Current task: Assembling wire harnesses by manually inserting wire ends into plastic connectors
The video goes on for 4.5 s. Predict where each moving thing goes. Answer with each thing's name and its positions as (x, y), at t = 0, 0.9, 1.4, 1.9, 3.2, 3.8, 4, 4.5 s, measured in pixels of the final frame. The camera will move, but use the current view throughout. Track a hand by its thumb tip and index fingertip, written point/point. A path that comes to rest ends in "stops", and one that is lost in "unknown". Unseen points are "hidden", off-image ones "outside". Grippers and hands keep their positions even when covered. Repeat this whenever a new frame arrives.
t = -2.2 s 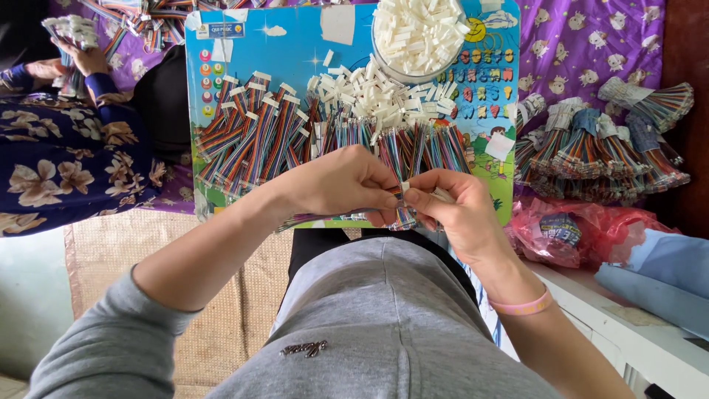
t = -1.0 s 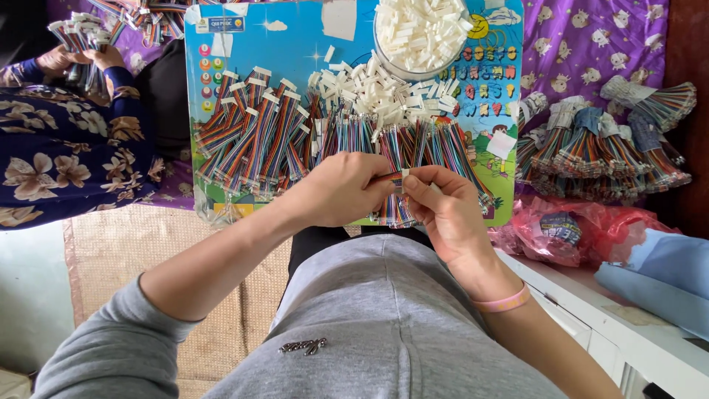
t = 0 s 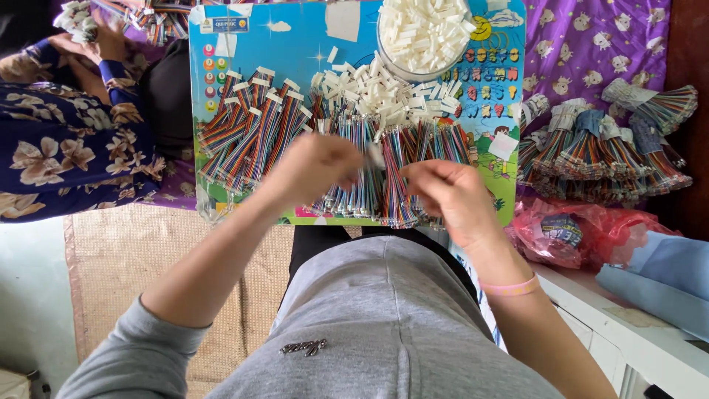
rainbow ribbon cable: (357, 164) (273, 161) stops
white plastic connector: (377, 156) (308, 134) stops
rainbow ribbon cable: hidden (413, 162) (399, 134) (414, 115) (350, 182) (353, 193) (355, 199) (354, 208)
left hand: (355, 159)/(364, 176) (406, 190)/(398, 192) (412, 173)/(407, 184) (425, 162)/(427, 183) (390, 143)/(375, 164) (384, 152)/(354, 177) (386, 159)/(365, 179) (400, 172)/(396, 185)
right hand: (409, 169)/(403, 171) (413, 187)/(413, 191) (417, 183)/(416, 192) (418, 184)/(423, 193) (401, 110)/(390, 117) (405, 113)/(394, 138) (408, 110)/(406, 164) (392, 130)/(389, 145)

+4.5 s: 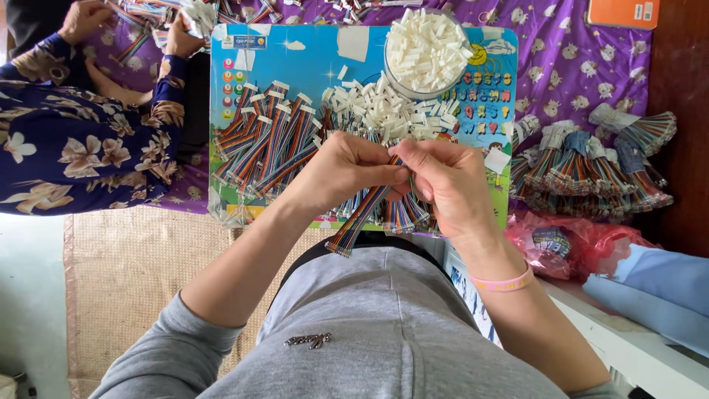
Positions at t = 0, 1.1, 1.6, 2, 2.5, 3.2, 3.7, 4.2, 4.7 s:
rainbow ribbon cable: (367, 206) (358, 211) (346, 200) (344, 215) (365, 201) (329, 210) (326, 214) (330, 218) (338, 225)
white plastic connector: hidden hidden (411, 169) (396, 171) (396, 176) (400, 192) (394, 196) (399, 202) (407, 203)
left hand: (409, 175)/(405, 187) (401, 171)/(406, 179) (388, 171)/(393, 177) (392, 206)/(393, 214) (389, 191)/(397, 197) (383, 208)/(385, 213) (377, 208)/(379, 215) (383, 211)/(385, 220) (396, 215)/(398, 229)
right hand: (402, 140)/(398, 153) (411, 141)/(405, 157) (414, 173)/(400, 151) (402, 168)/(398, 158) (404, 174)/(394, 167) (409, 200)/(398, 188) (402, 203)/(393, 187) (403, 208)/(399, 197) (404, 209)/(405, 201)

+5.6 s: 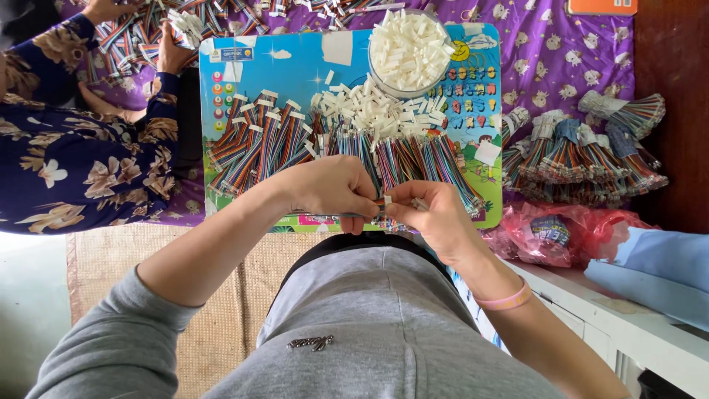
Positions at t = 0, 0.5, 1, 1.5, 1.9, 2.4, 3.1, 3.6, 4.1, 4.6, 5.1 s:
rainbow ribbon cable: (341, 215) (369, 191) (365, 189) (369, 194) (276, 135) (272, 149) stops
white plastic connector: (388, 201) (387, 189) (382, 186) (382, 191) (272, 114) (280, 113) stops
rainbow ribbon cable: hidden hidden hidden hidden hidden hidden (421, 155) (396, 136) (382, 152) (366, 194) (365, 210)
left hand: (374, 211)/(375, 226) (377, 196)/(375, 208) (372, 194)/(366, 212) (374, 193)/(366, 206) (288, 133)/(283, 120) (383, 183)/(389, 180) (406, 187)/(412, 183) (400, 177)/(401, 189) (395, 153)/(405, 162) (381, 137)/(391, 142) (399, 173)/(399, 181)
right hand: (383, 205)/(383, 202) (385, 195)/(385, 187) (382, 194)/(380, 185) (383, 196)/(381, 189) (461, 183)/(470, 201) (430, 203)/(439, 215) (420, 187)/(421, 197) (398, 195)/(404, 205) (393, 209)/(405, 217) (404, 186)/(400, 200) (401, 147)/(387, 150)

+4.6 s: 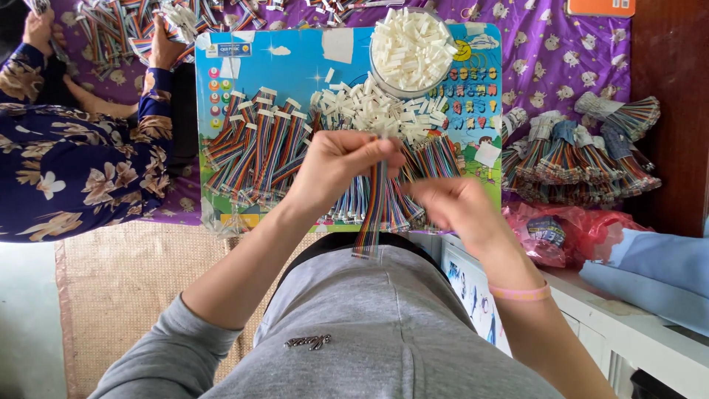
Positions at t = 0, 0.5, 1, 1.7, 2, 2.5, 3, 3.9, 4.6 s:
rainbow ribbon cable: (374, 199) (374, 215) (372, 212) (361, 208) (344, 200) (335, 217) (335, 215) (338, 205) (332, 210)
white plastic connector: hidden hidden hidden hidden (408, 186) (398, 186) (392, 186) (405, 188) (397, 189)
left hand: (391, 142)/(400, 146) (409, 179)/(408, 186) (406, 170)/(406, 178) (402, 169)/(408, 171) (389, 163)/(392, 166) (383, 201)/(383, 203) (386, 208)/(389, 206) (393, 203)/(393, 203) (387, 200)/(387, 203)
right hand: (412, 190)/(407, 204) (410, 152)/(395, 154) (427, 156)/(409, 159) (405, 150)/(402, 153) (412, 171)/(399, 159) (394, 188)/(383, 174) (392, 187)/(379, 173) (413, 188)/(402, 180) (401, 191)/(397, 185)

